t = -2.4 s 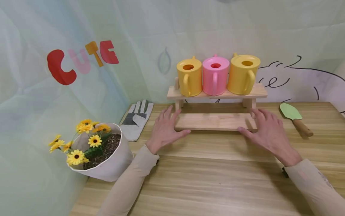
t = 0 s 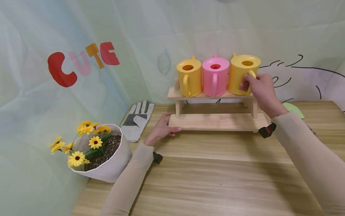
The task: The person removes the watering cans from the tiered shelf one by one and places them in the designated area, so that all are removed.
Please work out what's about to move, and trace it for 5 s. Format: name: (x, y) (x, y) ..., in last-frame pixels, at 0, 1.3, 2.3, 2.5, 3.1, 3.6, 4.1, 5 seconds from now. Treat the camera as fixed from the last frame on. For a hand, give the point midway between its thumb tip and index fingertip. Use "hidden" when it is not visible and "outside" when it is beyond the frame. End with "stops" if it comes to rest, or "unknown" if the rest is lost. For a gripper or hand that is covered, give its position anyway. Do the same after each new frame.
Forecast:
large yellow watering can: (244, 75) (245, 76) (251, 84) (253, 89) (257, 102) (259, 115) (257, 127) (253, 138)
right hand: (235, 79) (243, 80) (252, 94) (254, 98) (259, 113) (261, 128) (258, 139) (253, 149)

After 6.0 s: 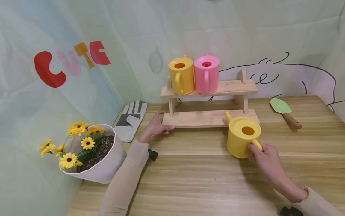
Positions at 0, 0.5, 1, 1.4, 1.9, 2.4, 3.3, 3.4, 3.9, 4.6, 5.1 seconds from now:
right hand: (243, 150) (242, 153) (241, 153) (239, 152) (243, 149) (253, 141) (241, 114) (238, 112) (223, 98) (206, 86) (200, 83)

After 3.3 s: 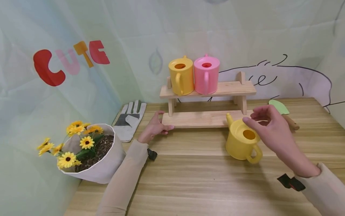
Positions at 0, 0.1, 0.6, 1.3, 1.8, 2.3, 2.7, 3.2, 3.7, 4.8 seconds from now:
right hand: (240, 115) (237, 112) (223, 99) (206, 86) (199, 83) (196, 84) (195, 85) (194, 82) (192, 80) (200, 79)

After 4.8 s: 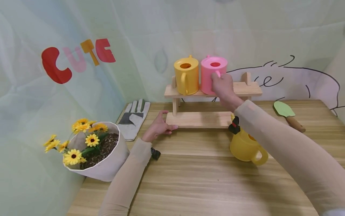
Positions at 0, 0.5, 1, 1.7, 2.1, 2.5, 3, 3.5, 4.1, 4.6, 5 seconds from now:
pink watering can: (214, 76) (215, 76) (216, 77) (217, 79) (217, 81) (218, 86) (218, 94) (219, 105) (219, 116) (218, 124) (218, 129)
right hand: (206, 80) (207, 80) (210, 82) (211, 85) (214, 90) (214, 95) (216, 105) (215, 116) (218, 129) (217, 136) (217, 142)

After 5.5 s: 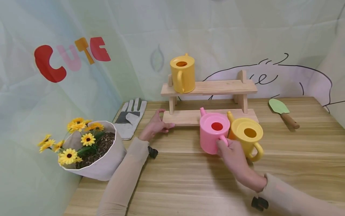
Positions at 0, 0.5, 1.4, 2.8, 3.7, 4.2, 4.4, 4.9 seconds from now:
right hand: (212, 145) (212, 148) (211, 151) (206, 153) (211, 151) (214, 150) (216, 149) (215, 139)

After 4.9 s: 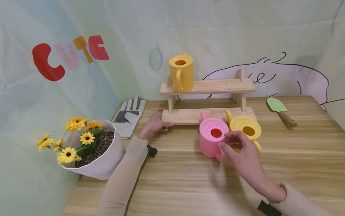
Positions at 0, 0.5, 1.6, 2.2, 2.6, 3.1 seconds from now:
right hand: (214, 138) (201, 124) (178, 91) (173, 82) (172, 81) (169, 82)

